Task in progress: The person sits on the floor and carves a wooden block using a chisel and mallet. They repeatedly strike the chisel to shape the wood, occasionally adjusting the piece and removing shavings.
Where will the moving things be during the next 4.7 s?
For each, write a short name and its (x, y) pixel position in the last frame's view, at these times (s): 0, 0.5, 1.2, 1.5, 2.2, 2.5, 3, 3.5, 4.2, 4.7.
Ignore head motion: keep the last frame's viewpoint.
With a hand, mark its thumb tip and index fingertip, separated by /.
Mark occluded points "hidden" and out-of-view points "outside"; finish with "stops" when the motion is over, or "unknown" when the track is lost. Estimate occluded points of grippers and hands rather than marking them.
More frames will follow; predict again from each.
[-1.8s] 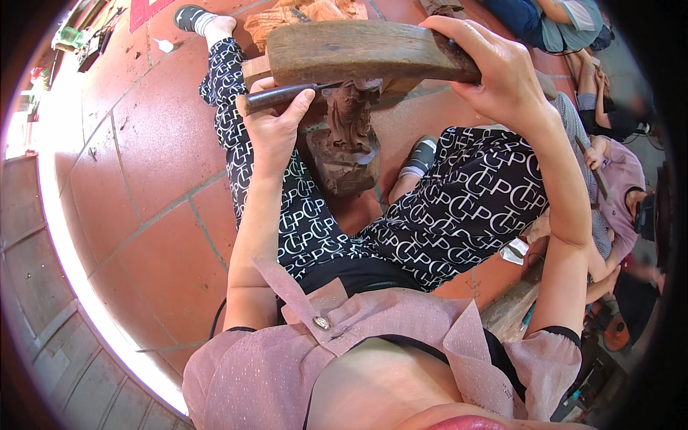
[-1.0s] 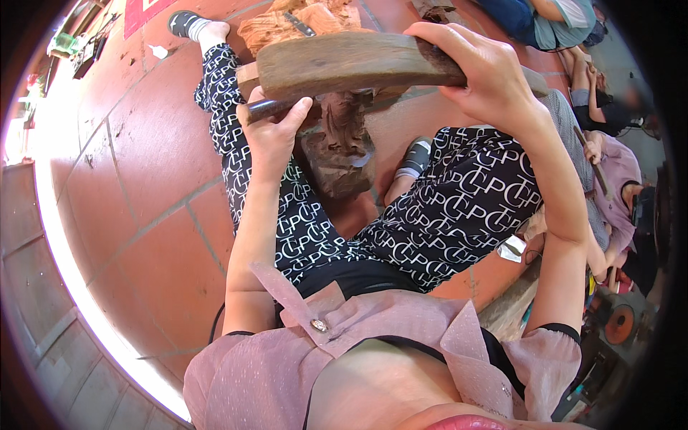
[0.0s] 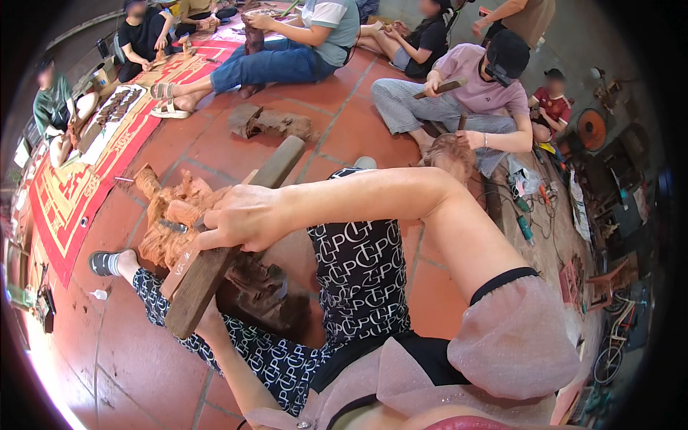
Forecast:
long wooden mallet: (231, 231) (233, 241) (238, 242) (236, 248) (235, 242) (236, 243) (236, 242) (239, 241) (236, 243) (231, 240)
dark-handled chisel: (216, 306) (225, 308) hidden hidden hidden hidden hidden (218, 326) hidden hidden
left hand: (205, 283)/(190, 277) (230, 287)/(214, 283) (217, 295)/(203, 291) (214, 299)/(201, 296) (205, 301)/(191, 295) (212, 298)/(197, 290) (219, 299)/(204, 293) (225, 300)/(213, 296) (198, 303)/(185, 295) (198, 299)/(187, 291)
right hand: (241, 246)/(197, 246) (242, 251)/(206, 256) (249, 250)/(216, 253) (249, 248)/(217, 253) (249, 239)/(212, 241) (250, 237)/(215, 240) (251, 237)/(215, 239) (252, 237)/(217, 240) (251, 237)/(212, 239) (251, 235)/(212, 235)

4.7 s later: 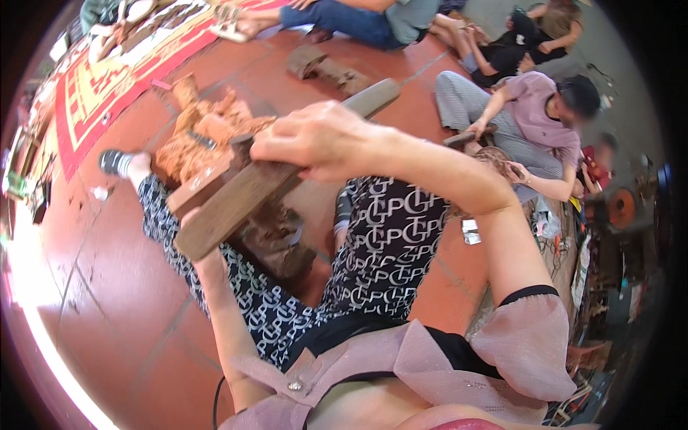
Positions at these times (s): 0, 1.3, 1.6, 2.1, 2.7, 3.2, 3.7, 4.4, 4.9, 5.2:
long wooden mallet: (277, 167) (281, 156) (280, 156) (282, 153) (290, 145) (295, 141) (270, 147) (285, 147) (294, 136) (295, 135)
left hand: (208, 220)/(199, 208) (227, 206)/(207, 190) (230, 207)/(213, 194) (222, 197)/(210, 184) (231, 193)/(214, 179) (234, 189)/(221, 176) (215, 193)/(194, 184) (230, 186)/(214, 174) (230, 183)/(210, 167) (232, 182)/(217, 167)
right hand: (299, 169)/(260, 153) (297, 164)/(258, 136) (296, 167)/(257, 139) (295, 169)/(255, 143) (298, 157)/(240, 130) (308, 148)/(247, 123) (322, 140)/(262, 109) (320, 145)/(264, 118) (306, 148)/(258, 110) (303, 143)/(246, 116)

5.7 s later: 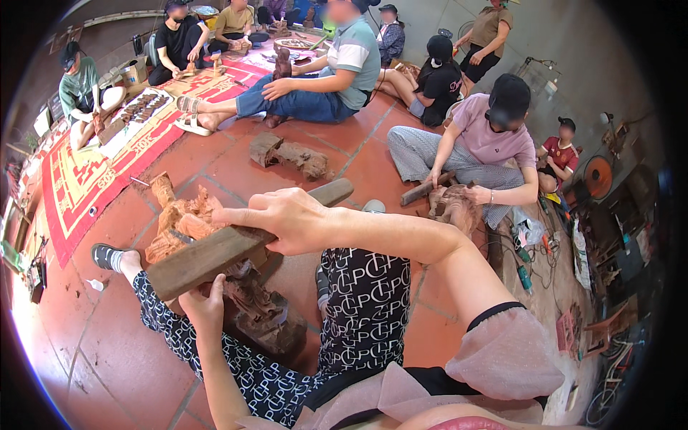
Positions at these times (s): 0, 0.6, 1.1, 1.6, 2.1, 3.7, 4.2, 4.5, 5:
long wooden mallet: (247, 234) (254, 233) (273, 250) (302, 279) (312, 291) (311, 298) (293, 277) (305, 283) (308, 275)
dark-handled chisel: hidden hidden (172, 282) (224, 300) (278, 313) (254, 319) (260, 316) stops
left hand: (220, 276)/(205, 267) (217, 275)/(198, 265) (179, 277)/(162, 272) (296, 303)/(290, 285) (286, 307)/(279, 302) (256, 313)/(252, 310) (267, 310)/(257, 309) stops
right hand: (269, 244)/(214, 218) (279, 233)/(226, 221) (296, 238)/(246, 224) (311, 265)/(285, 264) (318, 265)/(295, 264) (316, 270)/(294, 262) (307, 253)/(286, 249) (313, 257)/(293, 253) (313, 247)/(295, 247)

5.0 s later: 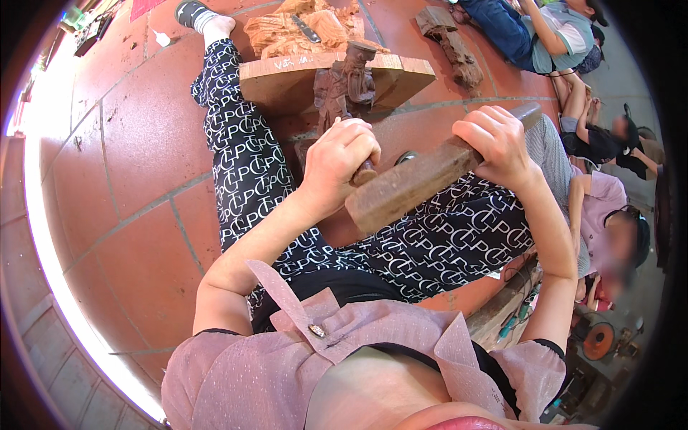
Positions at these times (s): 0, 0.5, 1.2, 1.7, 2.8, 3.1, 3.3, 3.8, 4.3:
long wooden mallet: (441, 167) (433, 179) (448, 156) (447, 161) (453, 161) (454, 169) (453, 170) (434, 196) (433, 190)
dark-handled chisel: (360, 164) (352, 170) (359, 164) (365, 160) (361, 179) (354, 168) (351, 167) (348, 161) (346, 168)
left hand: (376, 161)/(364, 158) (369, 171)/(359, 163) (380, 160)/(376, 153) (380, 167)/(372, 158) (376, 187)/(372, 176) (363, 172)/(365, 164) (363, 170)/(362, 164) (371, 182)/(358, 170) (375, 206)/(359, 173)
right hand: (466, 148)/(460, 133) (460, 163)/(455, 143) (477, 143)/(478, 127) (471, 144)/(472, 129) (473, 137)/(470, 123) (471, 143)/(468, 129) (469, 144)/(467, 129) (454, 169)/(449, 154) (454, 168)/(446, 150)

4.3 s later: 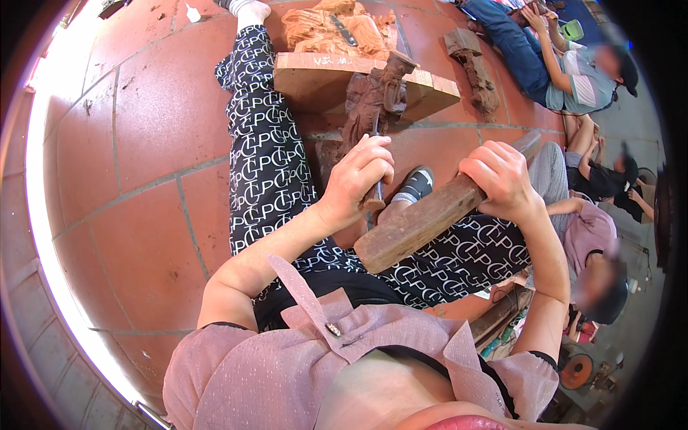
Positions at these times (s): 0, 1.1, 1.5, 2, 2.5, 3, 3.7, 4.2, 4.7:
long wooden mallet: (449, 204) (449, 211) (445, 191) (441, 181) (440, 168) (537, 101) (531, 113) (514, 102) (547, 102)
dark-handled chisel: (373, 172) (372, 164) (370, 163) (355, 158) hidden hidden (347, 62) (365, 53) (394, 48)
left hand: (397, 212)/(382, 178) (400, 189)/(379, 169) (384, 171)/(375, 167) (368, 171)/(360, 166) (356, 168)/(358, 154) (361, 163)/(364, 127) (356, 65)/(348, 36) (380, 61)/(373, 40) (404, 55)/(400, 22)
right hand: (470, 186)/(467, 169) (468, 191)/(465, 177) (470, 182)/(463, 162) (469, 175)/(457, 159) (471, 167)/(466, 147) (520, 116)/(529, 79) (512, 126)/(526, 96) (506, 126)/(517, 90) (519, 70)/(559, 29)

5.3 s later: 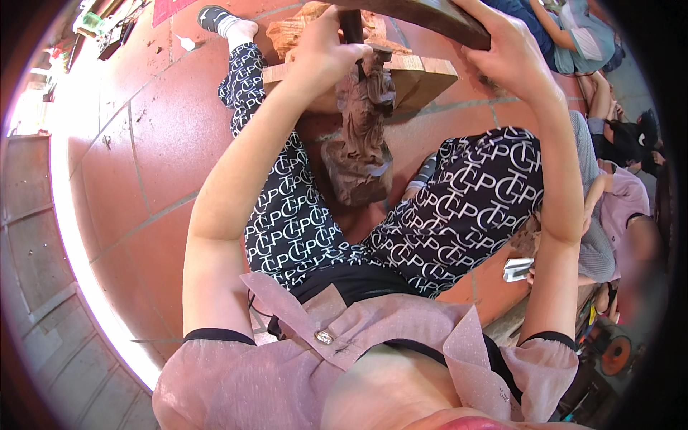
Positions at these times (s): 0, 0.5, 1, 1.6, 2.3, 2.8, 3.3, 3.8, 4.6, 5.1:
long wooden mallet: (446, 15) (476, 37) (495, 62) (504, 103) (484, 90) (482, 94) (479, 98) (472, 83) (453, 52) (429, 48)
dark-handled chisel: (354, 37) (391, 149) (382, 98) (384, 82) (394, 97) (389, 96) (390, 88) (383, 112) (294, 91) (298, 77)
left hand: (362, 43)/(350, 4) (399, 157)/(404, 146) (407, 117)/(411, 109) (402, 81)/(401, 71) (418, 102)/(415, 86) (405, 101)/(406, 86) (408, 94)/(408, 80) (403, 121)/(403, 109) (285, 96)/(273, 85) (295, 77)/(284, 63)
right hand: (469, 43)/outside (474, 61)/(479, 28) (485, 84)/(495, 60) (482, 90)/(486, 72) (482, 91)/(478, 68) (483, 91)/(480, 72) (479, 92)/(474, 70) (477, 95)/(475, 69) (470, 76)/(471, 47) (458, 72)/(452, 39)

